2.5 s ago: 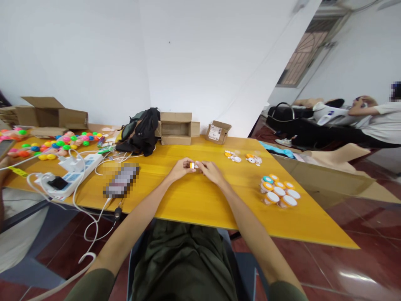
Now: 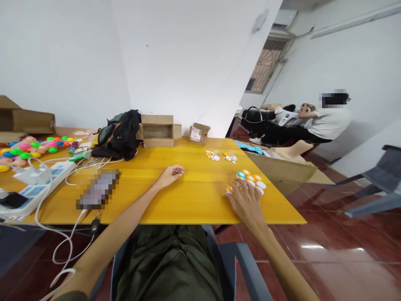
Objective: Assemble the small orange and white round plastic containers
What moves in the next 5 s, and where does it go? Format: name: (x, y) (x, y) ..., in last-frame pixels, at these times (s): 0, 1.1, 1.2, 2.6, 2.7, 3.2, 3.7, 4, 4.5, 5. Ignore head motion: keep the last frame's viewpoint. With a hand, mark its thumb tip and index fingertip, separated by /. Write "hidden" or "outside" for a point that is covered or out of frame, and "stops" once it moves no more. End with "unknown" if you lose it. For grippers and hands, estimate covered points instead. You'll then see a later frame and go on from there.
assembled orange and white container: (229, 191) (235, 184) stops
orange round plastic ring: (209, 154) (209, 152) (209, 152) (174, 169) (174, 168) hidden hidden hidden hidden (170, 169)
white round plastic lid: (216, 158) hidden hidden (185, 170) stops
small clear plastic cup: hidden hidden hidden (180, 165) (180, 164) (180, 164) (180, 164) (181, 162) (194, 159) (195, 161)
left hand: (182, 176)/(183, 172) (181, 173)/(182, 171) (181, 172)/(181, 170) (175, 170)/(177, 167) (174, 170)/(177, 168) (176, 174)/(181, 171) (175, 173)/(179, 173) (175, 171)/(178, 172) (171, 168)/(176, 167) (170, 172)/(173, 168)
right hand: (227, 191)/(227, 185) (203, 153)/(208, 149) (203, 154)/(206, 151) (179, 172)/(179, 162) (182, 170)/(181, 164) (183, 172)/(180, 170) (184, 171)/(182, 167) (179, 167)/(177, 163) (190, 160)/(190, 159) (192, 164)/(192, 162)

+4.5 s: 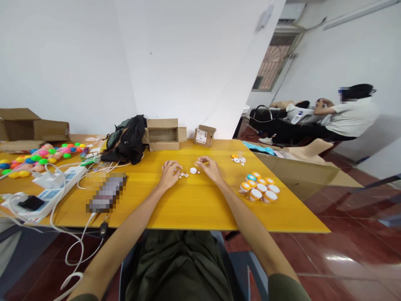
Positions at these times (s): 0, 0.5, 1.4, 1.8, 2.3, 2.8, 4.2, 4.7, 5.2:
orange round plastic ring: hidden (176, 172) (182, 170) (184, 171) (186, 171) (174, 169) (177, 172) (178, 169) (182, 173)
left hand: (177, 171)/(182, 170) (177, 175)/(179, 171) (182, 174)/(186, 170) (184, 175)/(187, 171) (186, 174)/(188, 171) (178, 172)/(180, 168) (172, 169)/(177, 166) (178, 172)/(179, 169) (184, 174)/(185, 173)
right hand: (196, 162)/(196, 162) (198, 167)/(198, 164) (185, 170)/(182, 173) (186, 172)/(183, 174) (186, 174)/(184, 175) (195, 174)/(191, 174) (201, 166)/(197, 164) (191, 169)/(187, 169) (187, 174)/(186, 174)

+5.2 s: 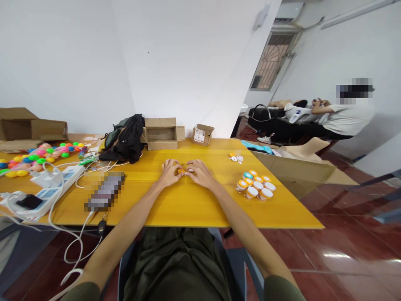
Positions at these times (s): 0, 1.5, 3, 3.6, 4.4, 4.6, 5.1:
orange round plastic ring: (180, 171) (185, 179) stops
left hand: (182, 173)/(183, 172) (186, 183)/(188, 179) (172, 168)/(176, 168) (186, 183)/(187, 179) (186, 183)/(186, 178) (182, 178)/(183, 174) (178, 175)/(180, 178)
right hand: (185, 173)/(184, 173) (193, 167)/(191, 169) (194, 172)/(192, 174) (187, 176)/(185, 178) (186, 178)/(184, 180) (187, 176)/(185, 178) (183, 182)/(182, 179)

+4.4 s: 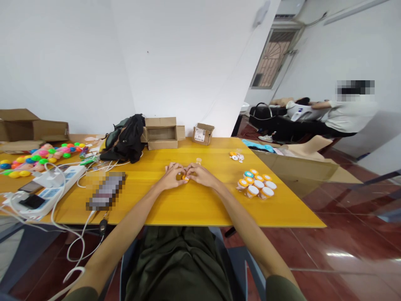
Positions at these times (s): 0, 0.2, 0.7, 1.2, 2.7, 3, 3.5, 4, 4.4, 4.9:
left hand: (187, 182)/(186, 178) (182, 177)/(184, 174) (178, 175)/(180, 177) (181, 173)/(182, 175) (183, 176)/(184, 179) (182, 176)/(184, 180) (182, 178)/(184, 180) stops
right hand: (186, 177)/(185, 179) (187, 176)/(185, 178) (184, 181)/(183, 178) stops

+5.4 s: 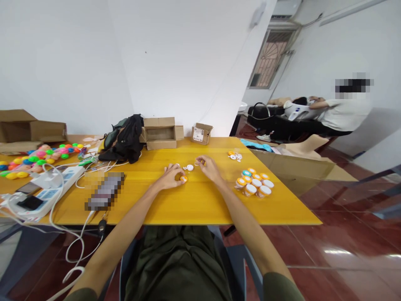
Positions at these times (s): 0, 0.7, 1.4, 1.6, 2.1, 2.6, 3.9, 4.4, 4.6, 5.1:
left hand: (183, 182)/(185, 179) (185, 185)/(182, 179) (169, 166)/(172, 167) (168, 167)/(170, 167) (168, 168)/(173, 165) (177, 175)/(181, 170) (184, 180)/(183, 178) stops
right hand: (196, 163)/(193, 162) (191, 170)/(186, 169) (192, 167)/(187, 168) (192, 166)/(187, 168) (185, 170)/(181, 171) (187, 170)/(184, 172) (182, 176)/(182, 180) stops

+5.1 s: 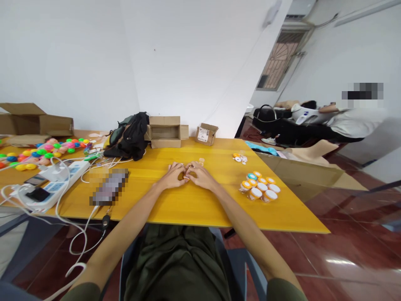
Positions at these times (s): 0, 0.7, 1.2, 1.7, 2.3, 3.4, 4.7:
white round plastic lid: hidden hidden hidden (193, 168) (192, 168) (187, 174) (187, 175)
right hand: (185, 176)/(185, 178) (184, 176)/(185, 179) (184, 177)/(185, 180) (194, 166)/(191, 168) (192, 170)/(191, 171) (185, 176)/(187, 176) (187, 177)/(182, 176)

